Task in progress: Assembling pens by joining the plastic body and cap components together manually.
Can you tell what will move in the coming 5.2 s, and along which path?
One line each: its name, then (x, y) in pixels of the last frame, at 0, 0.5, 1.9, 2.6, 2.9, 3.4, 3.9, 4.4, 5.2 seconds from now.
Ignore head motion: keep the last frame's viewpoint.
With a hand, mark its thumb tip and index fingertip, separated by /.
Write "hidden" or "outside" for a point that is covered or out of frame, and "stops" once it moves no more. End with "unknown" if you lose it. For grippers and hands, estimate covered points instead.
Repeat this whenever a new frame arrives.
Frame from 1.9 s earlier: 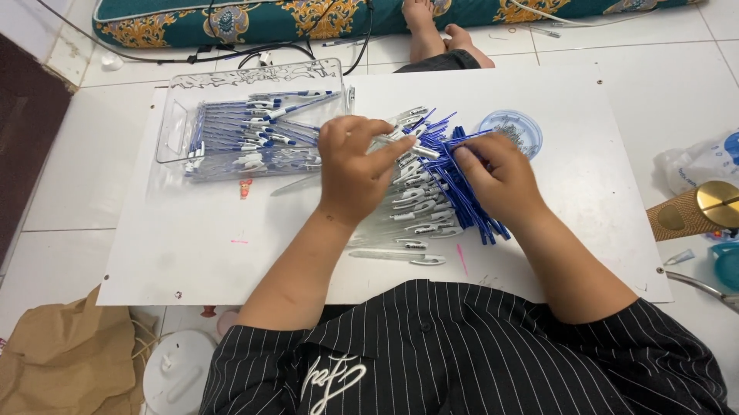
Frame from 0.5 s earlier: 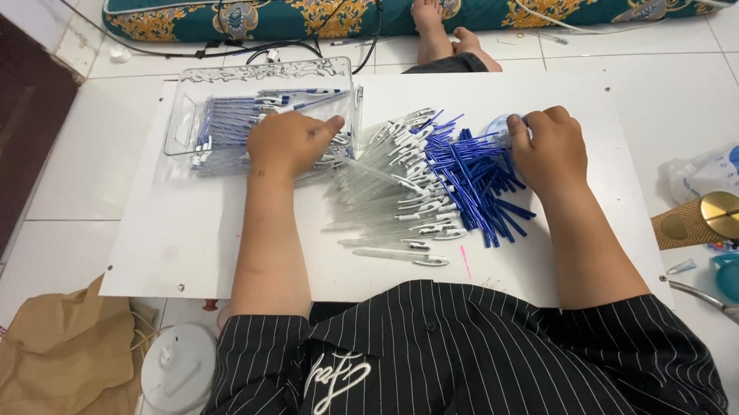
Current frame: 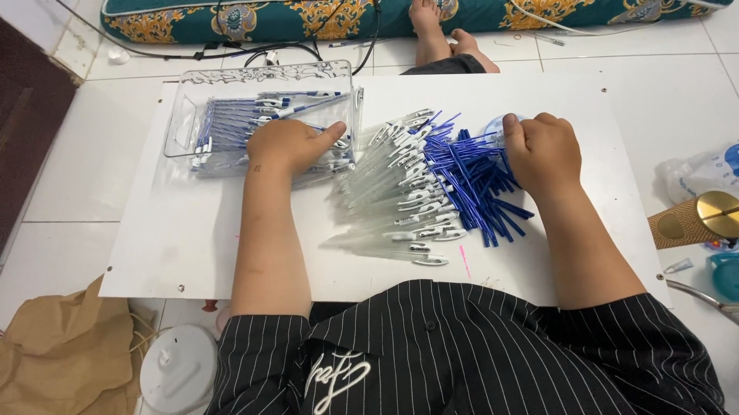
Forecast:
clear pen barrel with white clip: hidden hidden (399, 148) (397, 145) (407, 155) (392, 130) (406, 142) (426, 152) (403, 184)
blue plastic pen tube: hidden hidden (520, 129) (480, 164) hidden hidden hidden hidden hidden
left hand: (343, 123)/(316, 151) (361, 111)/(325, 127) (396, 152)/(401, 147) (394, 151)/(401, 137) (400, 159)/(411, 147) (381, 138)/(388, 130) (401, 148)/(404, 146) (422, 160)/(422, 158) (404, 193)/(408, 183)
right hand: (512, 110)/(514, 145) (489, 139)/(491, 127) (551, 120)/(546, 142) (472, 172)/(480, 157) (491, 143)/(480, 148) (517, 127)/(507, 131) (507, 134)/(499, 136) (457, 162)/(457, 144) (523, 133)/(526, 126)

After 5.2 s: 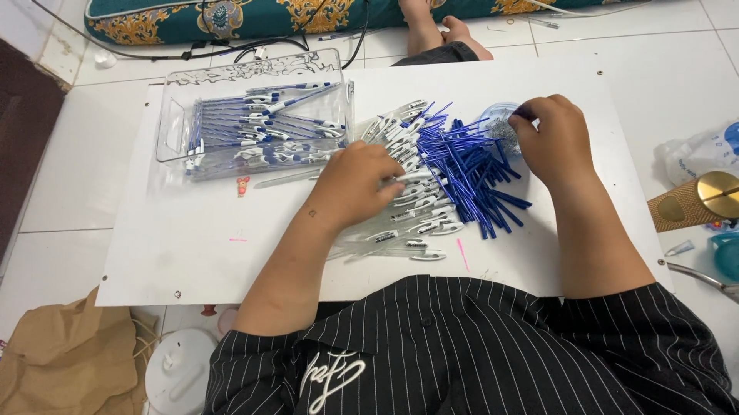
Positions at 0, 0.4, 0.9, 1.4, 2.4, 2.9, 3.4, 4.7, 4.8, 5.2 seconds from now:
clear pen barrel with white clip: (395, 179) (403, 210) hidden hidden hidden hidden hidden hidden hidden hidden
clear pen barrel with white clip: hidden hidden hidden hidden (424, 132) (430, 143) (416, 135) (417, 134) (417, 135) (379, 112)
thin blue ink refill: hidden hidden hidden hidden hidden hidden hidden (469, 137) (469, 136) (469, 118)
left hand: (397, 188)/(401, 178) (399, 218)/(403, 209) (400, 218)/(394, 214) (304, 107)/(305, 104) (407, 138)/(419, 126) (413, 148)/(427, 143) (403, 141)/(412, 135) (401, 136)/(413, 128) (401, 136)/(413, 130) (367, 110)/(382, 105)
right hand: (516, 122)/(519, 115) (519, 126)/(527, 120) (516, 122)/(525, 119) (525, 115)/(529, 115) (484, 133)/(480, 127) (488, 137)/(476, 140) (515, 123)/(496, 139) (472, 140)/(464, 131) (473, 136)/(463, 137) (518, 128)/(505, 133)

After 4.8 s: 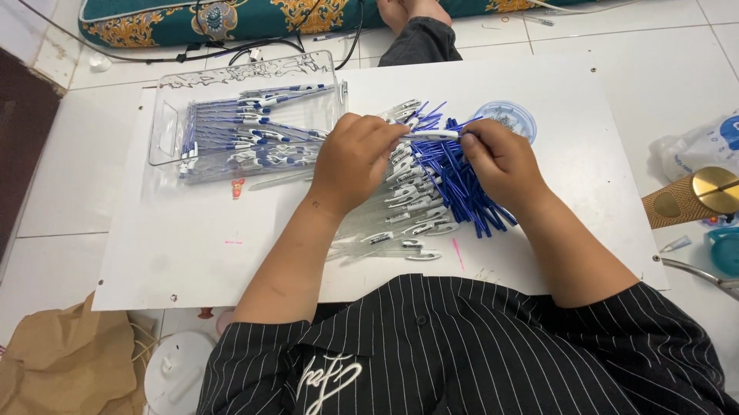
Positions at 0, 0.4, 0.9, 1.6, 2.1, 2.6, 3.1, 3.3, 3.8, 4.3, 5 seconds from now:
clear pen barrel with white clip: (409, 136) (370, 114) (373, 115) (431, 160) (380, 158) (373, 224) hidden hidden hidden hidden hidden
thin blue ink refill: (462, 136) (462, 118) (447, 139) hidden hidden hidden hidden hidden hidden hidden hidden
left hand: (393, 138)/(405, 131) (358, 112)/(373, 107) (357, 113)/(372, 111) (413, 149)/(432, 151) (366, 168)/(375, 157) (367, 230)/(373, 222) (367, 225)/(377, 212) (373, 229)/(375, 213) (286, 134)/(300, 126) (282, 130)/(291, 120) (354, 146)/(371, 125)
right hand: (466, 136)/(456, 137) (510, 127)/(498, 132) (480, 149)/(473, 142) (469, 131)/(445, 164) (509, 113)/(502, 113) (506, 120)/(505, 111) (511, 111)/(520, 96) (510, 112)/(516, 94) (516, 119)/(515, 108) (501, 124)/(500, 113) (469, 132)/(468, 118)

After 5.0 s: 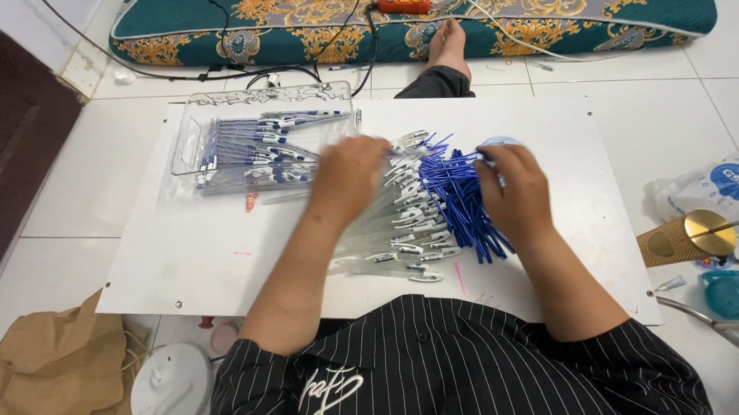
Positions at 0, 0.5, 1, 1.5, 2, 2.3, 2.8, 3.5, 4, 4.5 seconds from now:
clear pen barrel with white clip: (387, 148) (413, 170) (427, 175) (385, 145) (385, 139) (376, 146) (428, 171) (430, 178) (434, 183) (425, 166)
blue plastic pen tube with ink refill: hidden (461, 173) (471, 176) (485, 142) (504, 129) (491, 148) (486, 153) (497, 158) (492, 173) hidden
left hand: (369, 166)/(388, 148) (410, 173)/(417, 163) (419, 175)/(429, 171) (377, 147)/(386, 146) (371, 146)/(377, 137) (381, 150)/(381, 139) (424, 175)/(434, 156) (427, 179)/(437, 173) (433, 184)/(437, 180) (421, 172)/(425, 166)
right hand: (480, 160)/(479, 147) (464, 176)/(462, 171) (478, 168)/(473, 182) (532, 133)/(521, 148) (557, 126)/(550, 127) (537, 141)/(533, 142) (529, 146)/(529, 145) (534, 153)/(533, 149) (526, 165)/(525, 164) (530, 206)/(532, 196)

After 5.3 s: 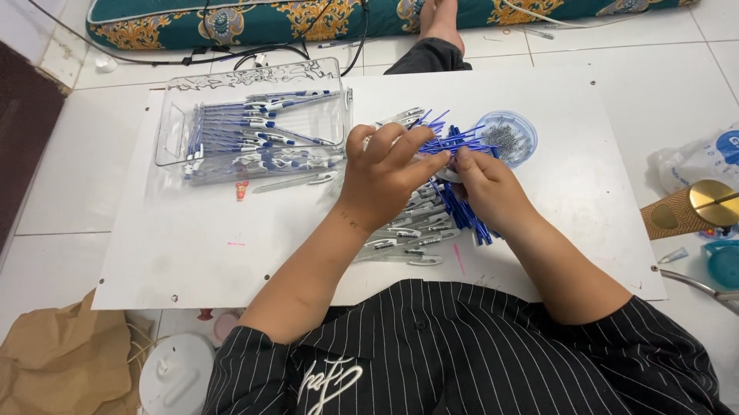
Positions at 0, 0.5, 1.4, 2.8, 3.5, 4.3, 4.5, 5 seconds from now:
clear pen barrel with white clip: (439, 171) (386, 149) hidden hidden hidden hidden hidden hidden
clear pen barrel with white clip: hidden hidden hidden (294, 114) (301, 47) (402, 140) (402, 155) (402, 153)
left hand: (425, 147)/(443, 153) (384, 156)/(402, 139) (370, 224)/(381, 204) (283, 126)/(292, 113) (282, 70)/(289, 51) (418, 151)/(406, 142) (403, 133)/(410, 147) (400, 135)/(406, 146)
right hand: (462, 147)/(445, 181) (480, 138)/(472, 149) (523, 117)/(530, 112) (505, 132)/(512, 126) (523, 124)/(510, 113) (459, 159)/(456, 153) (464, 156)/(463, 149) (466, 156)/(464, 151)

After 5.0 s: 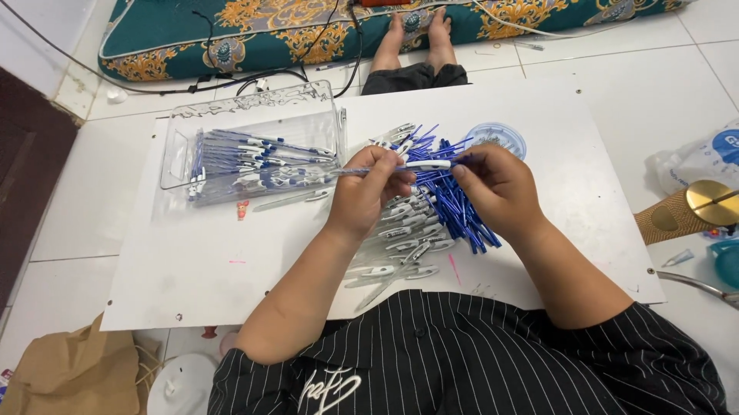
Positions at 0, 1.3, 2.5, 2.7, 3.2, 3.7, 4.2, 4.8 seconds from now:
clear pen barrel with white clip: (395, 168) (356, 143) (365, 153) (366, 152) (360, 148) (359, 149) (358, 151) (409, 187)
blue plastic pen tube: (457, 164) (506, 131) hidden hidden hidden hidden hidden hidden
thin blue ink refill: hidden (434, 128) (445, 150) (445, 149) (453, 142) (458, 134) (449, 141) hidden
left hand: (391, 151)/(399, 162) (336, 130)/(347, 138) (358, 140)/(364, 149) (362, 139)/(366, 148) (351, 134)/(355, 143) (344, 127)/(360, 134) (356, 131)/(373, 144) (421, 167)/(429, 185)
right hand: (457, 169)/(454, 165) (533, 126)/(523, 140) (477, 146)/(462, 142) (471, 154)/(468, 147) (488, 140)/(487, 136) (493, 132)/(491, 131) (486, 143)/(483, 136) (436, 187)/(434, 169)

